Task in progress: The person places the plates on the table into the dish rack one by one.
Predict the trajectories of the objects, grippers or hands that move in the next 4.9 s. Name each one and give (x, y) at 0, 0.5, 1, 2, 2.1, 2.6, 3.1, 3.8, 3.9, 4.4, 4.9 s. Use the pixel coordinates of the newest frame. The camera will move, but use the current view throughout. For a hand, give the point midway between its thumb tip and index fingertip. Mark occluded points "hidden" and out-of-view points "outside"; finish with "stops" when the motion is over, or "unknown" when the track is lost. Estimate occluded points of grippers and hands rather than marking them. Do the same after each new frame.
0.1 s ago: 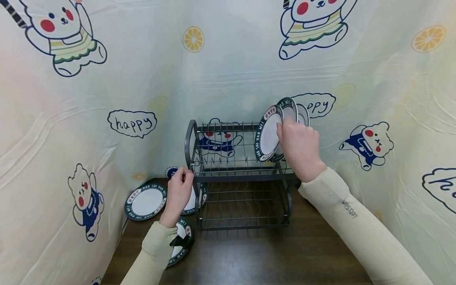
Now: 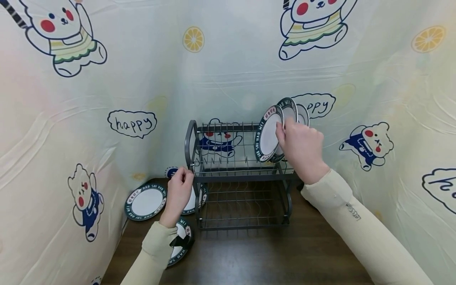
right hand: (278, 130) (290, 141) (302, 154) (322, 173) (324, 175) (329, 181) (333, 185) (336, 191) (336, 192) (337, 197) (338, 203)

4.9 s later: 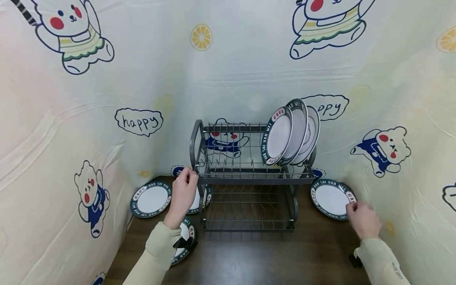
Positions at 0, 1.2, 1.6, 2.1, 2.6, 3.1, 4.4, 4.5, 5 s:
right hand: (348, 210) (345, 218) (341, 219) (340, 221) (336, 224) (334, 223) (336, 226) stops

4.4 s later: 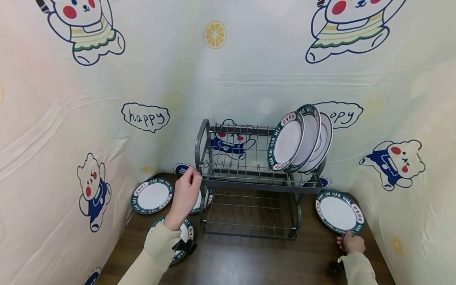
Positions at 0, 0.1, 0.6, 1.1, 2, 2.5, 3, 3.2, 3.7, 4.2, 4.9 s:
large white plate with green rim: (340, 212) (340, 212) (340, 214) (340, 217) (343, 211) (347, 210) (350, 209) (352, 209) (356, 207) (362, 203) (371, 199)
right hand: (340, 237) (340, 237) (343, 236) (342, 239) (348, 237) (354, 237) (358, 238) (360, 238) (365, 235) (374, 233) (389, 232)

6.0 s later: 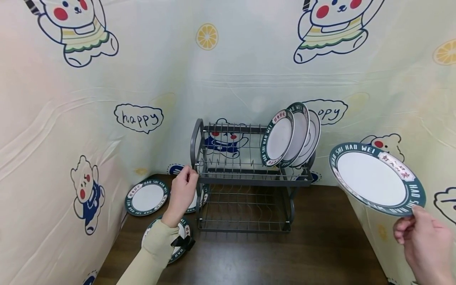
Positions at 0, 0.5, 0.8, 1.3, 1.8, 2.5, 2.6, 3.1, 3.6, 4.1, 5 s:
large white plate with green rim: (377, 178) (383, 172) (384, 168) (385, 157) (381, 148) (355, 133) (351, 132) (332, 128) (318, 122) (306, 119) (289, 122)
right hand: (401, 211) (413, 205) (414, 200) (419, 193) (415, 179) (390, 162) (385, 159) (366, 149) (349, 142) (336, 136) (314, 133)

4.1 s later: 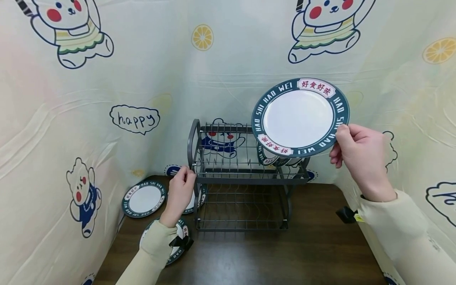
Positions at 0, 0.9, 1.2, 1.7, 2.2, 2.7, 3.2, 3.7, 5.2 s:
large white plate with green rim: (301, 118) (284, 121) (280, 124) (275, 126) (270, 130) (268, 131) (266, 131) stops
right hand: (330, 134) (309, 131) (301, 131) (294, 130) (286, 132) (282, 132) (278, 131) (272, 132) (296, 139)

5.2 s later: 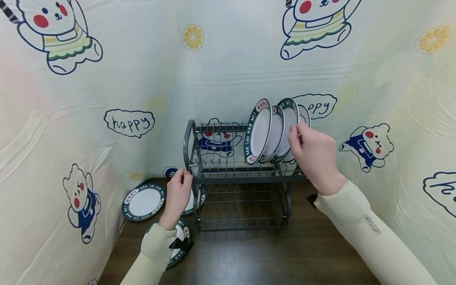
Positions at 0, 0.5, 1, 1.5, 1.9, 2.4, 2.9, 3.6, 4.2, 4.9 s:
left hand: (181, 177) (181, 178) (181, 178) (181, 178) (182, 178) (181, 178) (180, 178) (164, 194) (149, 213) (135, 231)
right hand: (290, 136) (311, 150) (309, 158) (302, 165) (300, 168) stops

